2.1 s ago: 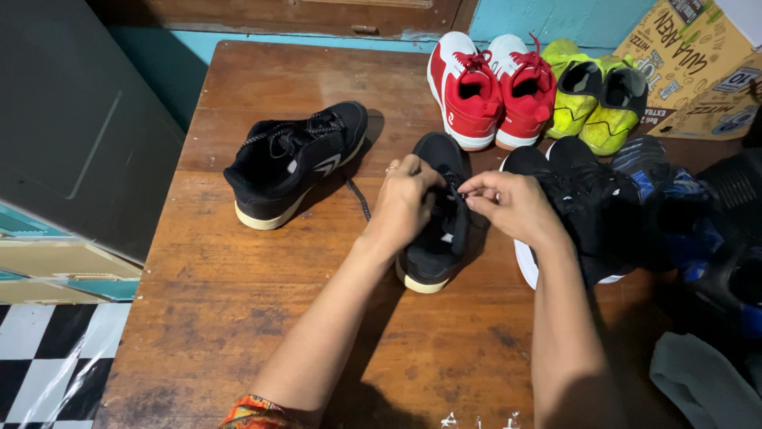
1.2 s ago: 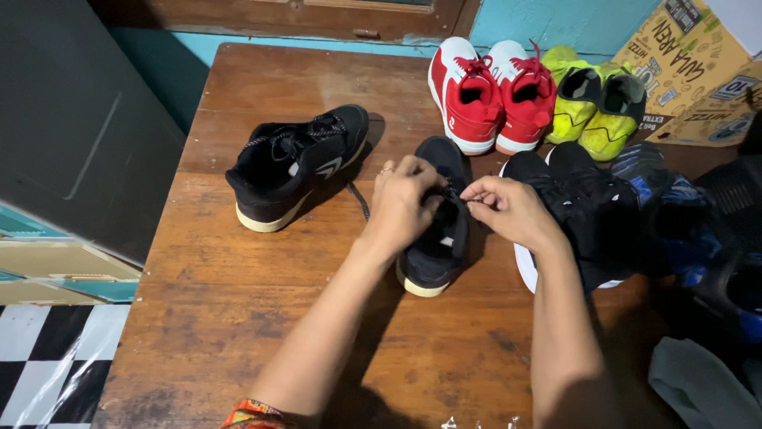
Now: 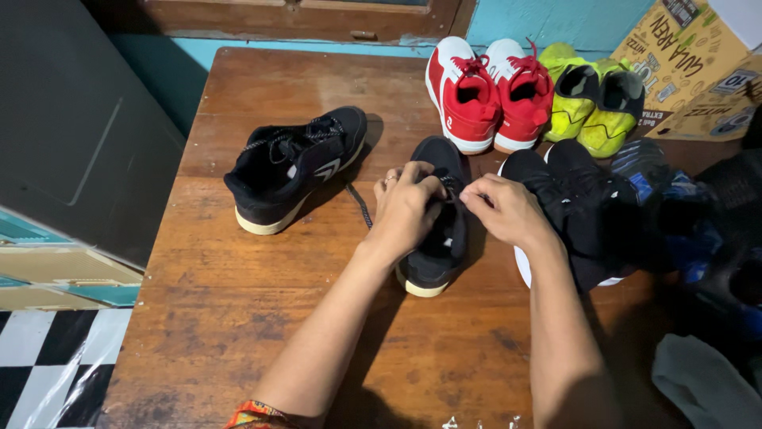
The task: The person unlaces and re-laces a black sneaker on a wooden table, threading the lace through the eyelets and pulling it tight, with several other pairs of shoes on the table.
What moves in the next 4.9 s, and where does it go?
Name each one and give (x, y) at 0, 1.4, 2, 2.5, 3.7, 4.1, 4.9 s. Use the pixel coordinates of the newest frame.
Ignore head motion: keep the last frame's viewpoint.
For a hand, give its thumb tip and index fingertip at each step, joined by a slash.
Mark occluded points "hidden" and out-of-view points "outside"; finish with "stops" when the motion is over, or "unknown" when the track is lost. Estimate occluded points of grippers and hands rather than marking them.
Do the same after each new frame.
black speckled shoelace: (451, 191) (468, 195) (455, 186) (431, 183) stops
left hand: (438, 215)/(440, 196) (447, 193)/(435, 181) (431, 185)/(417, 176) (411, 196)/(414, 198) (410, 197)/(416, 193) (416, 196)/(416, 190) (408, 181)/(408, 182)
right hand: (465, 197)/(467, 195) (610, 170)/(577, 176) (596, 140)/(598, 125) (440, 191)/(439, 181) (436, 200)/(435, 192) (436, 200)/(435, 194) (440, 218)/(441, 194)

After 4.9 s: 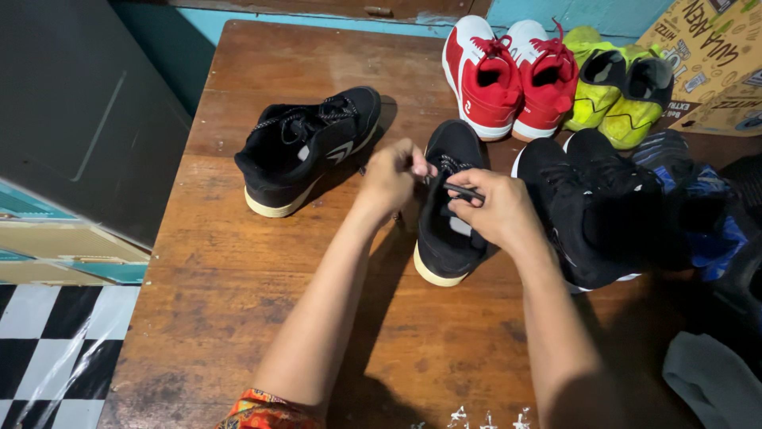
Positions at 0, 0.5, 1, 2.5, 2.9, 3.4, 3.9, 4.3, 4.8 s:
black sneaker with cream sole: (450, 206) (451, 204) (451, 204) (447, 204) (450, 205) (452, 205) (452, 205) (477, 118) (488, 105)
black speckled shoelace: (443, 172) (431, 174) (450, 172) (442, 170) (450, 172) (449, 172) (454, 173) (472, 125) (486, 125)
left hand: (419, 167)/(419, 168) (387, 119)/(383, 114) (417, 176)/(413, 168) (420, 191)/(424, 175) (415, 192)/(421, 176) (402, 196)/(413, 135) (454, 210)/(419, 146) (441, 170)/(439, 94) (448, 162)/(438, 86)
right hand: (451, 206)/(453, 181) (469, 213)/(464, 178) (473, 211)/(478, 162) (457, 185)/(460, 183) (470, 208)/(478, 165) (477, 209)/(476, 181) (464, 217)/(480, 166) (488, 180)/(529, 102) (509, 179)/(530, 107)

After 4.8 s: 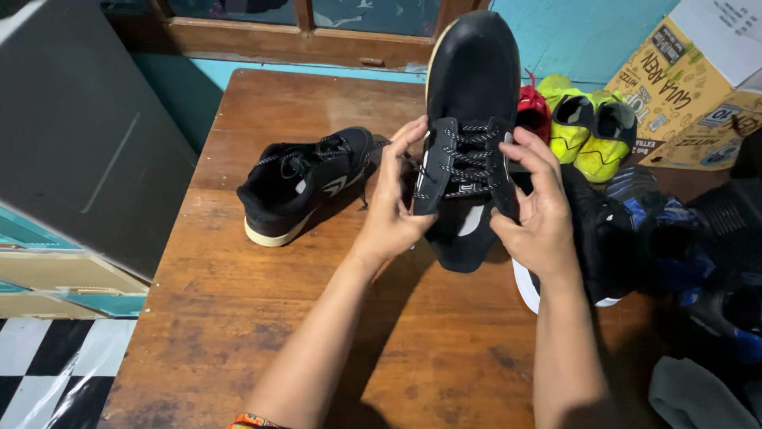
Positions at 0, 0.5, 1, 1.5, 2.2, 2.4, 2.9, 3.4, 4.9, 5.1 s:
black sneaker with cream sole: (468, 143) (480, 162) (467, 194) (429, 252) stops
black speckled shoelace: (468, 161) (482, 176) (475, 186) (429, 219) (432, 223) (424, 224) (427, 219) (465, 194) (458, 211) (454, 233)
left hand: (435, 195)/(423, 127) (445, 193)/(415, 148) (459, 222)/(449, 171) (424, 193)/(431, 166) (416, 235)/(400, 230) (407, 246)/(401, 236) (400, 229)/(404, 227) (451, 204)/(451, 191) (445, 215)/(447, 210) (440, 236)/(450, 226)
right hand: (492, 209)/(506, 145) (501, 190)/(517, 157) (501, 205)/(502, 159) (442, 240)/(442, 203) (469, 189)/(461, 189) (434, 226)/(428, 213) (446, 218)/(443, 208) (497, 190)/(494, 177) (473, 203)/(468, 195) (452, 251)/(455, 233)

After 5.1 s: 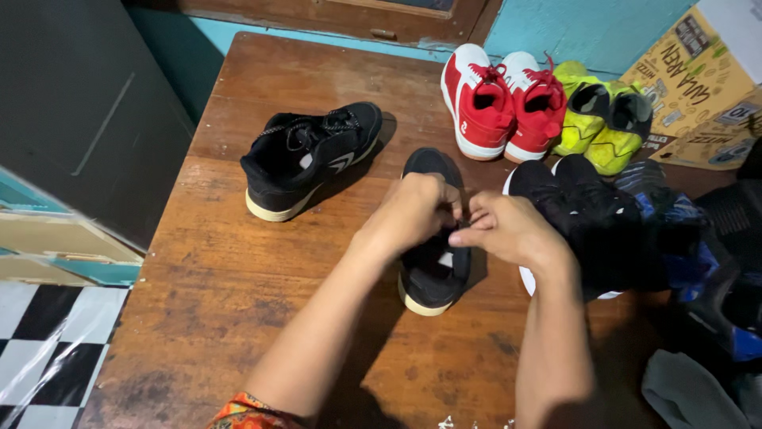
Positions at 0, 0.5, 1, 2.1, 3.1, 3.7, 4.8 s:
left hand: (444, 220)/(455, 211) (448, 221)/(454, 204) (458, 218)/(456, 204) (448, 216)/(452, 190) (453, 236)/(455, 213) (457, 222)/(456, 209) (457, 218)/(446, 205)
right hand: (455, 236)/(458, 218) (482, 231)/(480, 223) (477, 233)/(479, 226) (469, 226)/(464, 221) (461, 223)/(459, 224) (467, 223)/(465, 220) (476, 226)/(471, 224)

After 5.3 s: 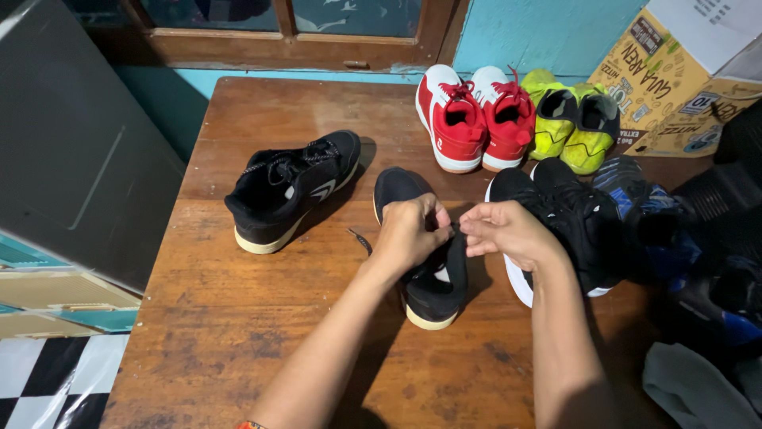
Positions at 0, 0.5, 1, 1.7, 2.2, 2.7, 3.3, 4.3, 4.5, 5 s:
black sneaker with cream sole: (424, 249) (423, 249) (424, 245) (441, 241) (418, 224) (419, 224) (418, 225) (430, 172) (422, 170) (427, 161)
black speckled shoelace: (454, 228) (444, 230) (431, 221) (451, 217) (438, 203) (420, 198) (421, 197) (436, 181) (426, 175) (432, 173)
left hand: (447, 231)/(438, 220) (446, 220)/(436, 215) (415, 212)/(411, 199) (451, 273)/(422, 177) (406, 209)/(392, 173) (410, 218)/(390, 201) (406, 194)/(386, 182) (421, 220)/(384, 129) (418, 216)/(369, 130) (426, 220)/(376, 128)
right hand: (466, 229)/(461, 228) (460, 225)/(458, 228) (475, 215)/(471, 218) (492, 228)/(481, 205) (520, 217)/(513, 208) (451, 214)/(448, 208) (449, 201)/(445, 197) (447, 216)/(463, 149) (465, 185)/(473, 170) (435, 207)/(428, 200)

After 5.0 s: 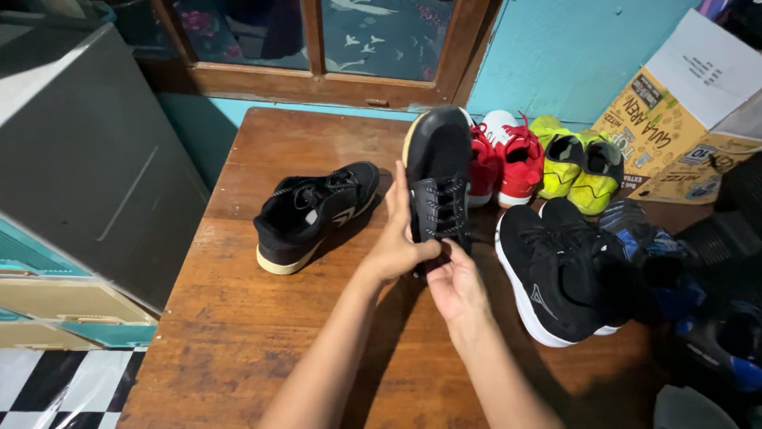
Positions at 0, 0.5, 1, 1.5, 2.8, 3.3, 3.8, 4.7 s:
black sneaker with cream sole: (439, 194) (442, 205) (435, 211) (443, 214) (471, 177) (469, 163) (453, 150) (490, 222)
black speckled shoelace: (444, 206) (446, 223) (436, 232) (447, 234) (470, 189) (463, 186) (446, 177) (475, 226)
left hand: (438, 250)/(394, 161) (413, 188)/(393, 158) (401, 186)/(397, 159) (416, 193)/(408, 165) (460, 221)/(452, 252) (446, 209)/(448, 228) (429, 209)/(438, 202) (442, 214)/(472, 210)
right hand: (444, 239)/(437, 231) (443, 265)/(439, 238) (438, 273)/(429, 224) (448, 275)/(437, 233) (480, 215)/(462, 211) (481, 221)/(459, 201) (458, 235)/(458, 230) (550, 185)/(547, 171)

